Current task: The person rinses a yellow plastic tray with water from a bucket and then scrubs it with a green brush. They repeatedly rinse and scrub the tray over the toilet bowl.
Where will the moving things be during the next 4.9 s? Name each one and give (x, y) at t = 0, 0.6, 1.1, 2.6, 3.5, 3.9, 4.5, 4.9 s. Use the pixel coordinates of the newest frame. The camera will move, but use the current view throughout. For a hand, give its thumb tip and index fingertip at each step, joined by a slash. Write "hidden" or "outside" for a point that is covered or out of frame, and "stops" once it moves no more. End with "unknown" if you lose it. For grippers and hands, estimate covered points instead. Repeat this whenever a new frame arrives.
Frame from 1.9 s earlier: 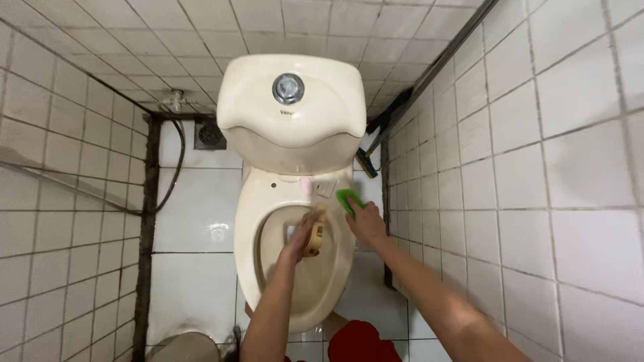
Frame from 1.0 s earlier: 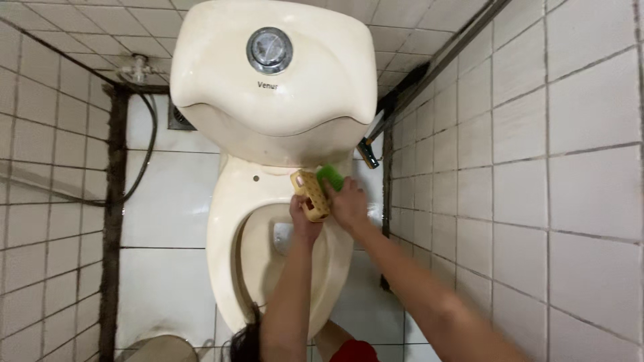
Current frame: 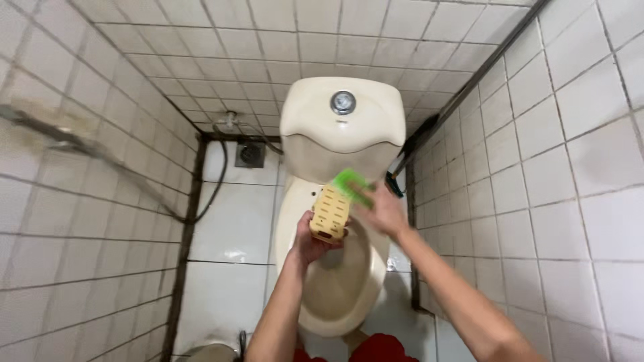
yellow slotted plastic tray: (331, 212) (283, 205) (302, 207) (302, 219) (301, 254) (309, 274) (369, 276) (362, 272)
green scrub brush: (351, 186) (281, 202) (316, 186) (364, 218) (303, 270) (312, 289) (395, 336) (397, 294)
left hand: (318, 215)/(342, 215) (284, 215)/(290, 209) (293, 230)/(300, 224) (308, 213)/(296, 198) (280, 228)/(310, 230) (300, 240)/(331, 247) (349, 254)/(378, 255) (336, 264)/(356, 249)
right hand: (352, 215)/(349, 190) (288, 230)/(273, 203) (315, 215)/(312, 185) (356, 242)/(356, 208) (298, 287)/(308, 244) (318, 316)/(308, 276) (410, 359)/(386, 322) (394, 327)/(386, 282)

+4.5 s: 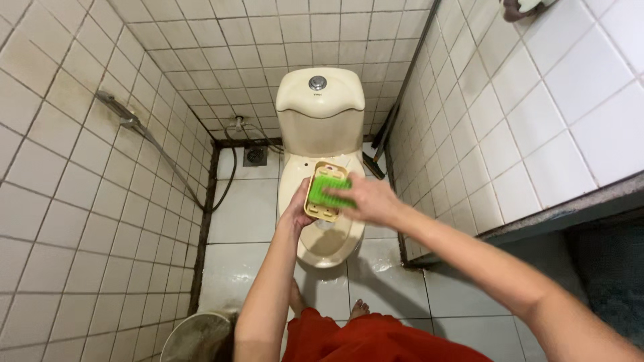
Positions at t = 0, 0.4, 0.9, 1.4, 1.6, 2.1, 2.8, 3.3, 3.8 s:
yellow slotted plastic tray: (326, 191) (322, 191) (311, 184) (278, 183) (266, 180) (262, 180) (239, 188) (253, 193) (225, 233)
green scrub brush: (330, 192) (335, 178) (329, 158) (278, 173) (294, 151) (278, 180) (233, 185) (251, 174) (237, 224)
left hand: (311, 175)/(332, 176) (303, 183)/(317, 176) (288, 173)/(307, 168) (264, 165)/(281, 167) (252, 162)/(276, 169) (249, 169)/(264, 172) (247, 170)/(256, 173) (251, 185)/(256, 186) (203, 231)/(221, 223)
right hand: (340, 206)/(325, 184) (334, 198)/(329, 174) (326, 173)/(330, 149) (278, 185)/(279, 162) (293, 169)/(297, 145) (273, 177)/(279, 174) (231, 200)/(236, 172) (248, 186)/(250, 163) (228, 217)/(229, 220)

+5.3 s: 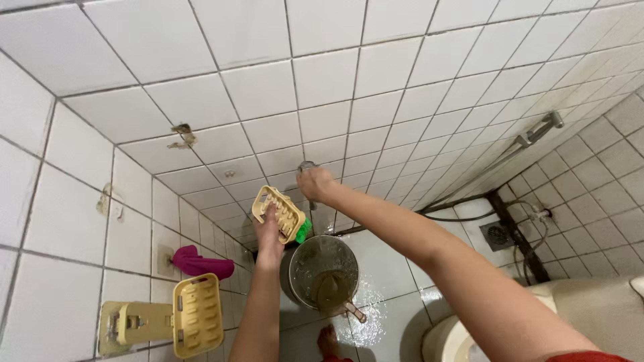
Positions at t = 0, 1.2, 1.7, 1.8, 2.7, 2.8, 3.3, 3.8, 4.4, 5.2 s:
yellow slotted plastic tray: (280, 212) (251, 221) (271, 228) (289, 231) (548, 303) (585, 326) (609, 347) (611, 320) (622, 314) (643, 344)
green scrub brush: (302, 230) (276, 238) (293, 252) (309, 257) (597, 318) (637, 346) outside outside outside outside
chrome faucet handle: (307, 172) (290, 174) (295, 176) (303, 177) (336, 178) (336, 178) hidden hidden hidden hidden
left hand: (272, 203)/(268, 204) (244, 212)/(241, 209) (265, 217)/(267, 211) (285, 219)/(286, 213) (533, 268)/(561, 280) (570, 288)/(595, 301) (616, 314)/(633, 340) (629, 291)/(635, 321) outside/(640, 312) outside
right hand: (306, 189)/(307, 183) (291, 193)/(291, 181) (287, 187)/(294, 169) (304, 189)/(316, 165) (594, 325)/(610, 305) (634, 356)/outside outside outside outside outside

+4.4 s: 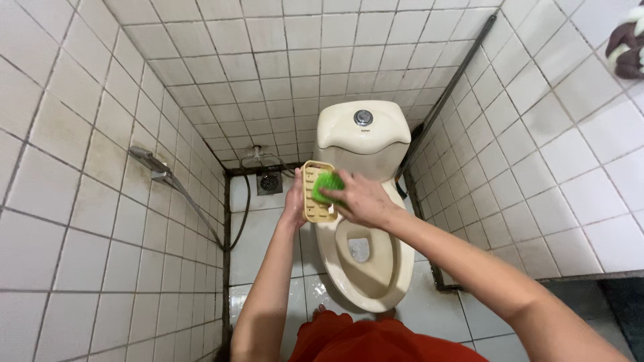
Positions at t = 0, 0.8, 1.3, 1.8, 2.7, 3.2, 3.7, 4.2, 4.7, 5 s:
yellow slotted plastic tray: (318, 192) (341, 188) (365, 182) (386, 181) (345, 210) (344, 222) (346, 232) (351, 227) (396, 219) (410, 216)
green scrub brush: (329, 188) (364, 176) (390, 172) (407, 167) (359, 196) (363, 210) (381, 213) (377, 233) (426, 215) (438, 203)
left hand: (295, 172)/(320, 174) (323, 164)/(346, 171) (349, 167)/(366, 165) (367, 174)/(372, 165) (317, 195)/(335, 192) (327, 207)/(347, 204) (319, 213)/(343, 209) (332, 199)/(357, 203) (377, 193)/(399, 199) (393, 197)/(407, 194)
right hand: (332, 204)/(322, 187) (370, 197)/(353, 182) (394, 193)/(387, 169) (412, 190)/(403, 167) (373, 218)/(356, 199) (363, 235)/(364, 216) (390, 238)/(383, 221) (395, 245)/(373, 233) (440, 235)/(423, 217) (442, 223)/(442, 207)

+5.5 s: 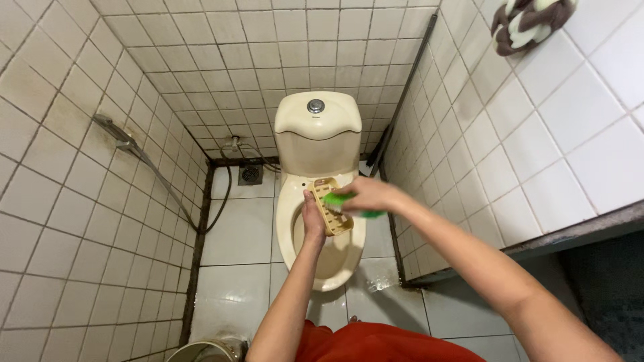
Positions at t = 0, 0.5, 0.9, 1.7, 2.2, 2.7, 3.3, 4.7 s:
yellow slotted plastic tray: (331, 207) (307, 183) (280, 180) (282, 184) (300, 173) (300, 161) (280, 182) (299, 184)
green scrub brush: (347, 203) (315, 185) (283, 178) (289, 160) (304, 149) (324, 143) (347, 186) (331, 184)
left hand: (303, 193)/(323, 189) (283, 170)/(303, 166) (261, 168)/(280, 164) (259, 165)/(283, 167) (296, 164)/(307, 171) (305, 150)/(314, 158) (280, 174)/(296, 176) (295, 173)/(306, 183)
right hand: (344, 208)/(336, 192) (311, 190)/(315, 174) (283, 187)/(294, 171) (285, 176)/(297, 156) (302, 162)/(305, 141) (323, 140)/(323, 133) (346, 192)/(353, 182) (336, 182)/(331, 175)

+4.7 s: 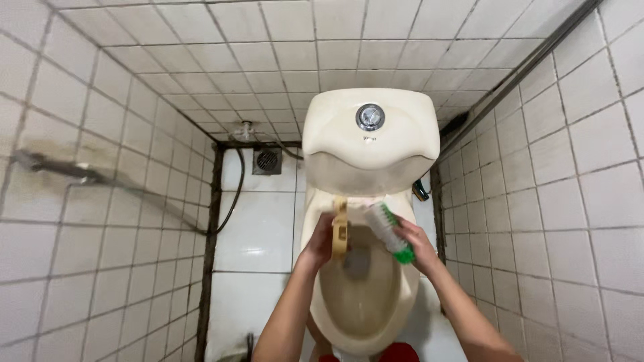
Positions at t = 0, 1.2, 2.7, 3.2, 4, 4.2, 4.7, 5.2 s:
yellow slotted plastic tray: (340, 228) (313, 198) (408, 263) (438, 276) (371, 301) (340, 315) (310, 358) (308, 338)
green scrub brush: (388, 231) (330, 233) (453, 268) (484, 267) (420, 296) (371, 344) (343, 350) outside
left hand: (334, 213)/(348, 224) (322, 222)/(321, 216) (419, 269)/(416, 253) (433, 305)/(434, 272) (376, 318)/(364, 305) (361, 320)/(347, 308) (323, 360)/(308, 352) (294, 324)/(303, 310)
right hand: (398, 231)/(387, 214) (333, 259)/(326, 224) (451, 295)/(450, 253) (485, 291)/(479, 246) (418, 321)/(415, 277) (367, 360)/(366, 319) outside/(335, 332) outside

